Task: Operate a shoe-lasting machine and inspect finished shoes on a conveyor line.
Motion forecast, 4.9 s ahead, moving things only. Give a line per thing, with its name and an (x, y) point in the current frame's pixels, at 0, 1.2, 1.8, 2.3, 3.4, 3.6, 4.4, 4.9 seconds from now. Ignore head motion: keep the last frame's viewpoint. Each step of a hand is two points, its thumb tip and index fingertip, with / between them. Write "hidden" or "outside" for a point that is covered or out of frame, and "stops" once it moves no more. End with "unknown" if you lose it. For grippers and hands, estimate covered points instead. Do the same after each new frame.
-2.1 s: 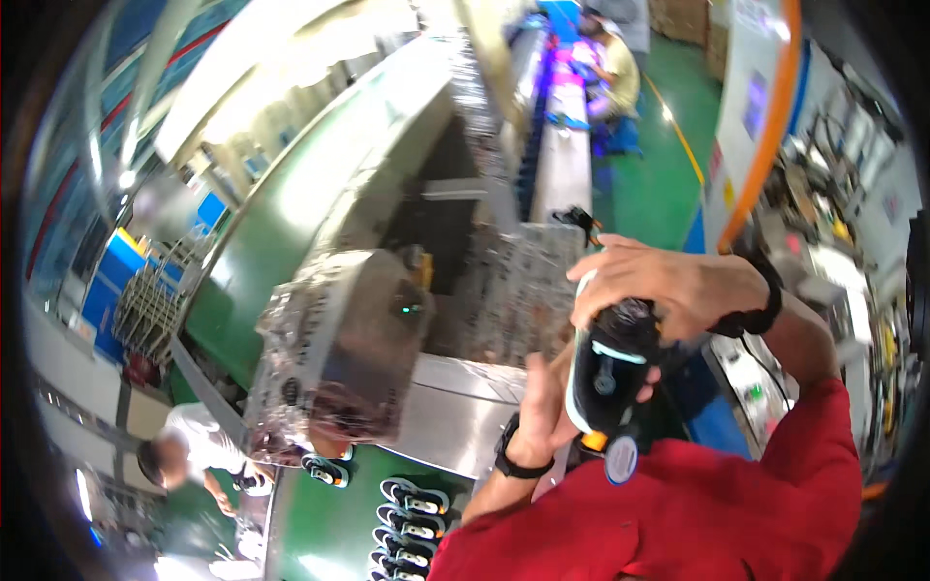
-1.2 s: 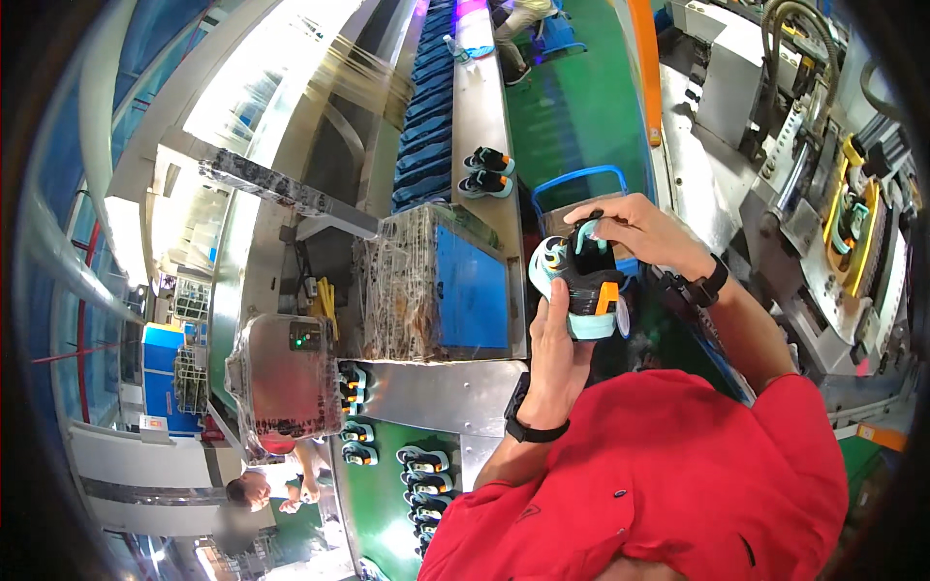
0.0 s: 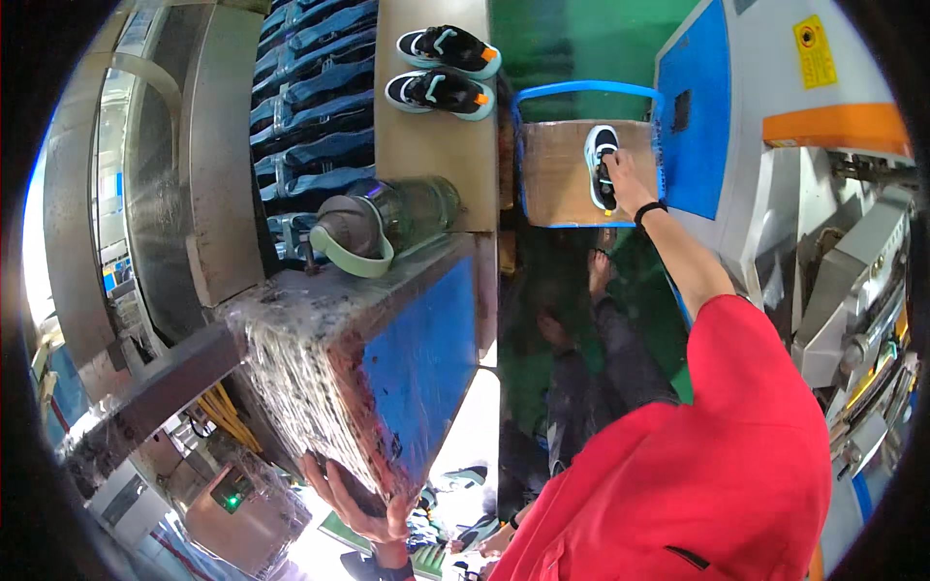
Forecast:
black and mint sneaker: (448, 51) (648, 115) (650, 178) stops
black and mint sneaker: (439, 94) (439, 94) (439, 94) (440, 94) (588, 172) (587, 172) (582, 193) (582, 193)
left hand: (399, 500)/(327, 460) (403, 505)/(333, 467) (403, 504)/(334, 467) (410, 502)/(338, 463) (404, 509)/(334, 471) (404, 504)/(335, 465) (396, 481)/(355, 469) outside/(347, 562)
right hand: (619, 184)/(610, 163) (681, 120)/(681, 108) (667, 160)/(664, 134) (447, 79)/(418, 76) (601, 188)/(602, 159) (599, 190)/(599, 165) (173, 501)/(164, 510) (309, 264)/(324, 241)

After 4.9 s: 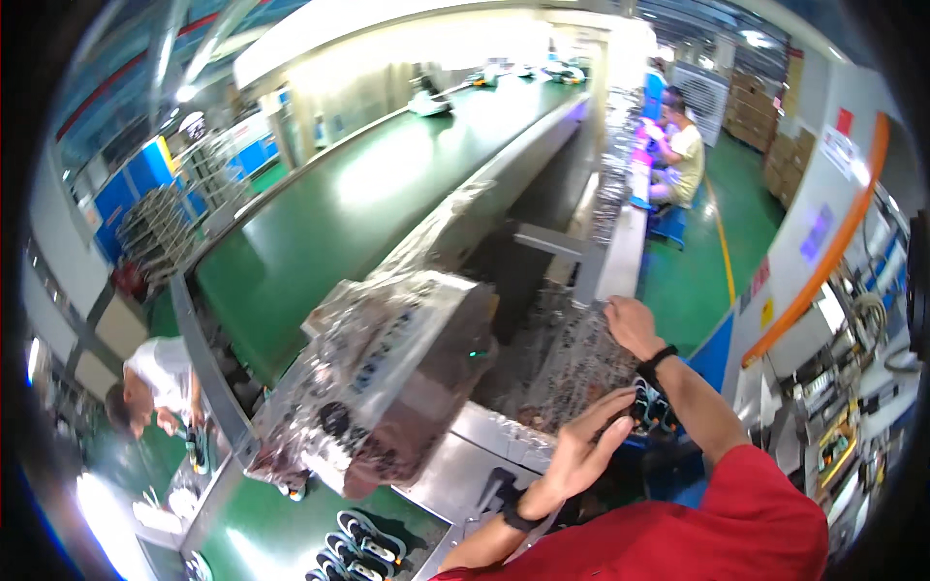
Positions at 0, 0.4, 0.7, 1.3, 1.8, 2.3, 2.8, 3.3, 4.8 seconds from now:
black and mint sneaker: (430, 102) (430, 102) (430, 102) (430, 102) (430, 102) (430, 102) (430, 102) (430, 102) (635, 344)
left hand: (630, 426)/(632, 399) (707, 563)/(807, 493) (813, 546)/(864, 444) (820, 541)/(867, 413) unknown
right hand: (610, 307)/(613, 307) (603, 306)/(607, 309) (582, 312)/(590, 311) (581, 301)/(581, 305) (588, 307)/(586, 310) (572, 312)/(575, 317) (587, 313)/(592, 311) (591, 318)/(592, 311) (640, 368)/(621, 326)

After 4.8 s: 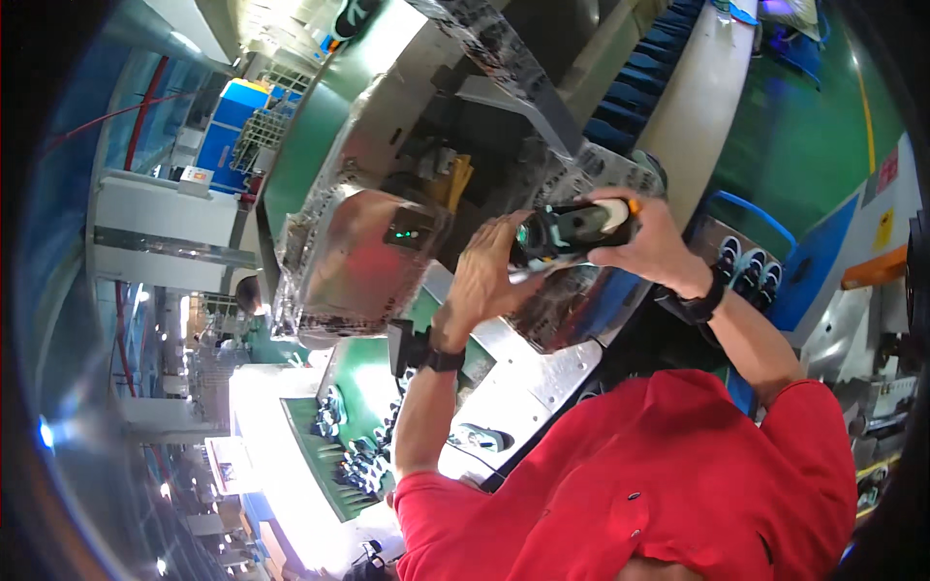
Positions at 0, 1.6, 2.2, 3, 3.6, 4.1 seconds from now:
black and mint sneaker: (571, 232) (636, 428) hidden hidden hidden hidden
black and mint sneaker: hidden (864, 487) (864, 487) (848, 508) (842, 505) (828, 512)
left hand: (537, 274)/(525, 210) outside unknown
right hand: (591, 262)/(586, 198) (626, 420)/(677, 373) unknown

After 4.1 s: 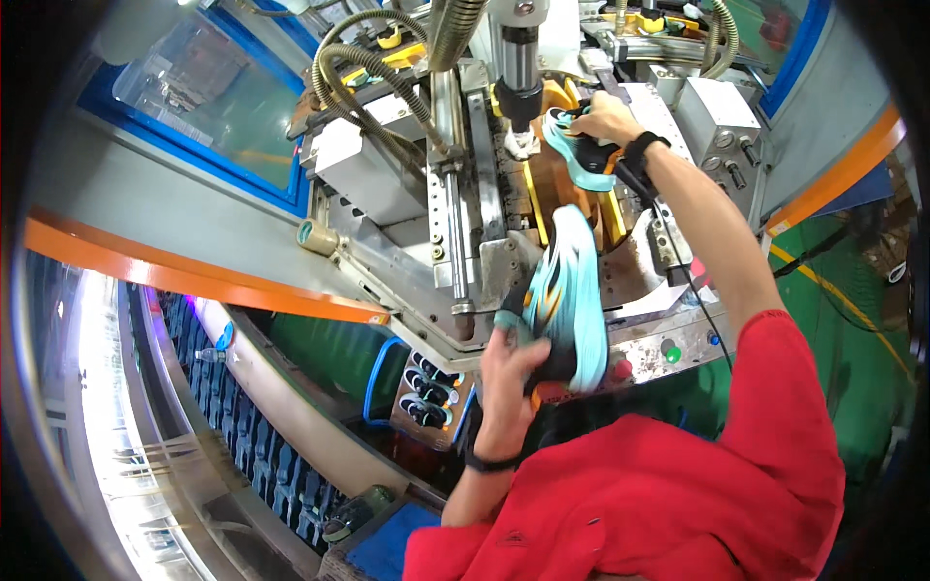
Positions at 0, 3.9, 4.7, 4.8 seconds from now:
black and mint sneaker: hidden outside (743, 223) (752, 218)
left hand: (545, 349)/(532, 305) outside (567, 160)/(518, 153) (566, 160)/(530, 149)
right hand: (574, 126)/(593, 112) outside (762, 248)/(771, 209) (769, 243)/(778, 209)

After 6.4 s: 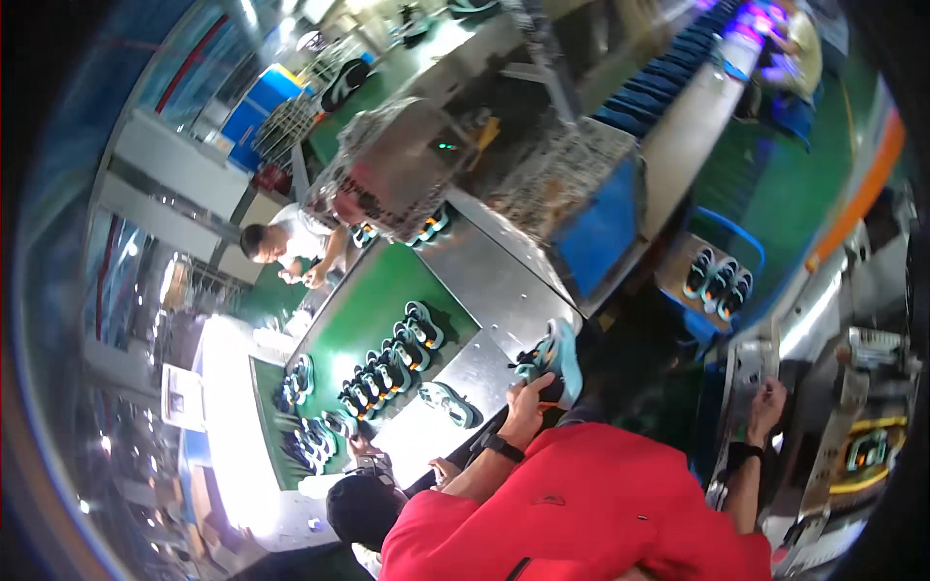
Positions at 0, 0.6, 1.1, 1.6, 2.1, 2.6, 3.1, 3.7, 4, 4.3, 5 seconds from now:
black and mint sneaker: (552, 363) (456, 319) (447, 311) (447, 307) (449, 312) (435, 308) hidden hidden hidden hidden hidden
black and mint sneaker: (346, 83) (346, 83) (354, 81) (362, 79) (369, 77) (338, 94) (572, 236) (792, 540) outside hidden (866, 449)
black and mint sneaker: hidden hidden hidden hidden hidden hidden (867, 466) (867, 466) (871, 455) (869, 446) (782, 323)
left hand: (550, 375)/(547, 371) (459, 325)/(445, 328) (464, 322)/(442, 325) (465, 315)/(441, 318) (462, 319)/(441, 322) (455, 312)/(443, 315) (497, 207)/(584, 242) (805, 512)/(828, 477) (860, 464)/(871, 424) (862, 447)/(866, 435) (731, 323)/(731, 306)
right hand: (766, 382)/(769, 375) (447, 26)/(421, 16) unknown

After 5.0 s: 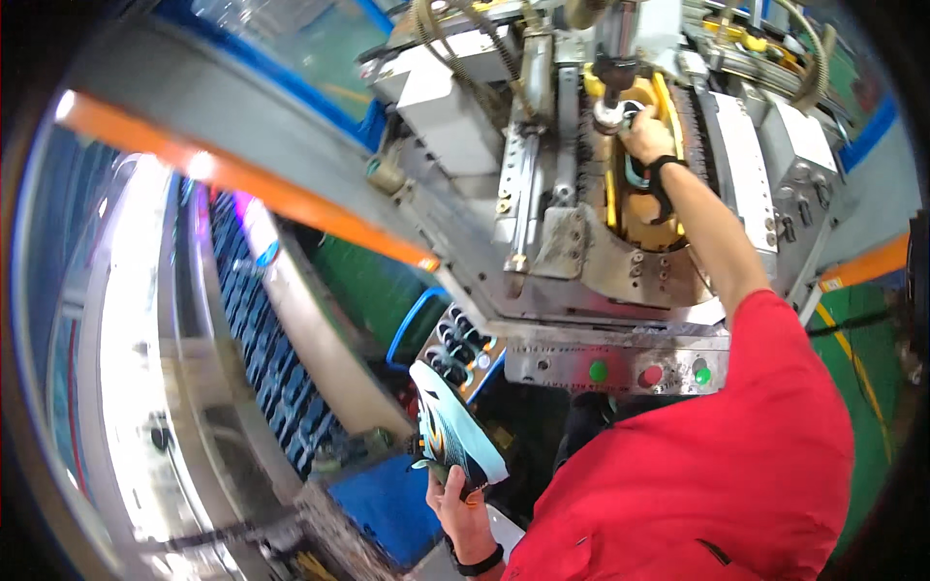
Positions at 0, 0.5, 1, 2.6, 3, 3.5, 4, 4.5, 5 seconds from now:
black and mint sneaker: (635, 142) (645, 159) hidden hidden hidden hidden hidden hidden hidden
black and mint sneaker: (455, 433) (504, 531) outside outside hidden hidden hidden hidden hidden
black and mint sneaker: (217, 564) (217, 564) (217, 564) (192, 524) (411, 520) (716, 318) (824, 296) (675, 156) (634, 146)
black and mint sneaker: hidden hidden hidden hidden hidden (770, 209) (648, 136) (631, 262) (453, 461)
left hand: (458, 471)/(448, 449) (524, 516)/(523, 505) (488, 574)/(490, 569) outside/(413, 567) (399, 565)/(414, 533) (693, 373)/(673, 322) (660, 164)/(624, 151) (600, 312)/(596, 291) (478, 487)/(466, 479)
right hand: (631, 129)/(648, 114) (575, 335)/(573, 332) (419, 366)/(406, 364) (163, 571)/(139, 530) (336, 516)/(329, 479) (737, 356)/(750, 303) (832, 322)/(848, 291) (678, 139)/(693, 122) (634, 142)/(639, 126)

